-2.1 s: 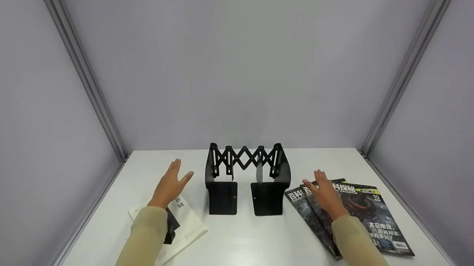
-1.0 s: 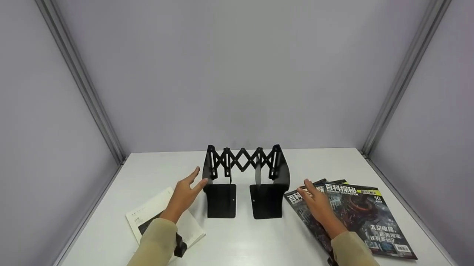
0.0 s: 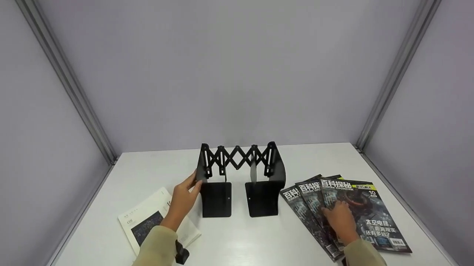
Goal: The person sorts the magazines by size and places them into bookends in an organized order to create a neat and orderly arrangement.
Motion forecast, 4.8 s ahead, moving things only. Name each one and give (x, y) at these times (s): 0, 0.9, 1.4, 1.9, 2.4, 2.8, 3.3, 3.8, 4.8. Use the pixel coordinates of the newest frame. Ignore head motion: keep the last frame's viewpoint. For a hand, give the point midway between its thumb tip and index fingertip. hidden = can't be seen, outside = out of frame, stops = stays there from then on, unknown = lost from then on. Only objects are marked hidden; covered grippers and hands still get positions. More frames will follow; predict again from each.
dark-covered science magazine: (361, 214) (361, 213) (361, 213) (364, 214) (367, 216) (367, 216) (362, 217) (348, 214) hidden
right hand: (330, 204) (334, 212) (331, 221) (337, 226) (344, 227) (353, 226) (352, 230) (353, 232) unknown

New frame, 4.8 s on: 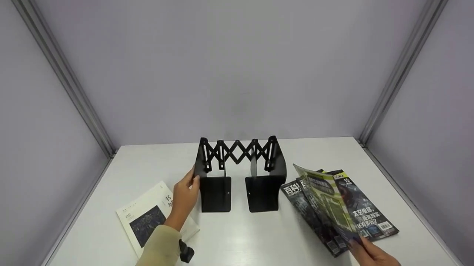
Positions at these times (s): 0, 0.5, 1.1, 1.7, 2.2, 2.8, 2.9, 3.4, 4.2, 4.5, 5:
dark-covered science magazine: hidden hidden (318, 200) (293, 177) (283, 169) (269, 166) (268, 166) (266, 167) (260, 167) stops

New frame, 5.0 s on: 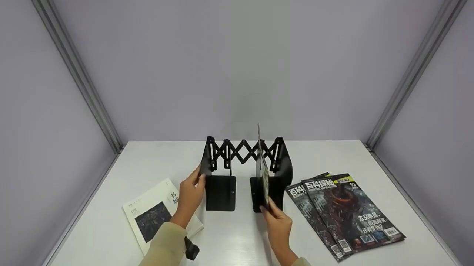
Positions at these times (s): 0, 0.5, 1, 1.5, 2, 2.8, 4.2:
right hand: (265, 199) (263, 198) (262, 201) (273, 205) (295, 205) (316, 208) (325, 216)

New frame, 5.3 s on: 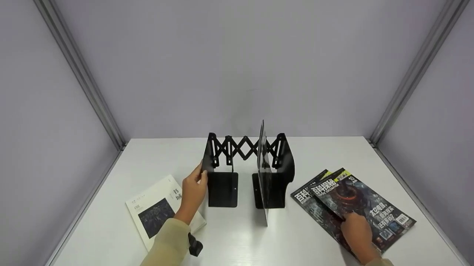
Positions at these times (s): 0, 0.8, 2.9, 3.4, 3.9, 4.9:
dark-covered science magazine: (358, 207) (361, 208) (342, 192) (335, 193) (327, 194) (297, 174)
right hand: (343, 221) (360, 212) (361, 223) unknown

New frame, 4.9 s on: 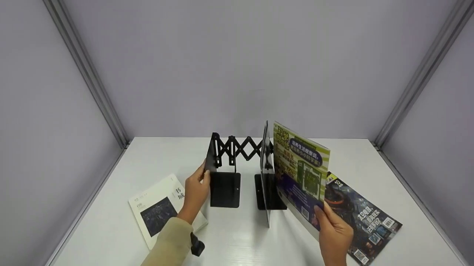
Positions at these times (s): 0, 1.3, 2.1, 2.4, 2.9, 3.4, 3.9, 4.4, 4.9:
dark-covered science magazine: (301, 176) (282, 168) (274, 167) (271, 168) (267, 169) stops
right hand: (319, 200) (296, 193) (279, 196) (275, 196) (271, 197) (267, 197) (274, 196) (293, 197) (310, 198)

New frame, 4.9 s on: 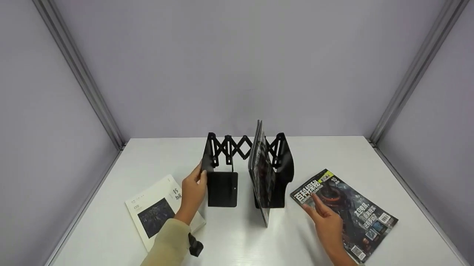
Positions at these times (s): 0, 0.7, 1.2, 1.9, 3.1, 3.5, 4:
dark-covered science magazine: (343, 213) (343, 213) (343, 213) (344, 212) (350, 213) (359, 213) (361, 212)
right hand: (307, 196) (321, 203) (324, 210) (324, 217) (329, 222) (339, 218) (348, 217)

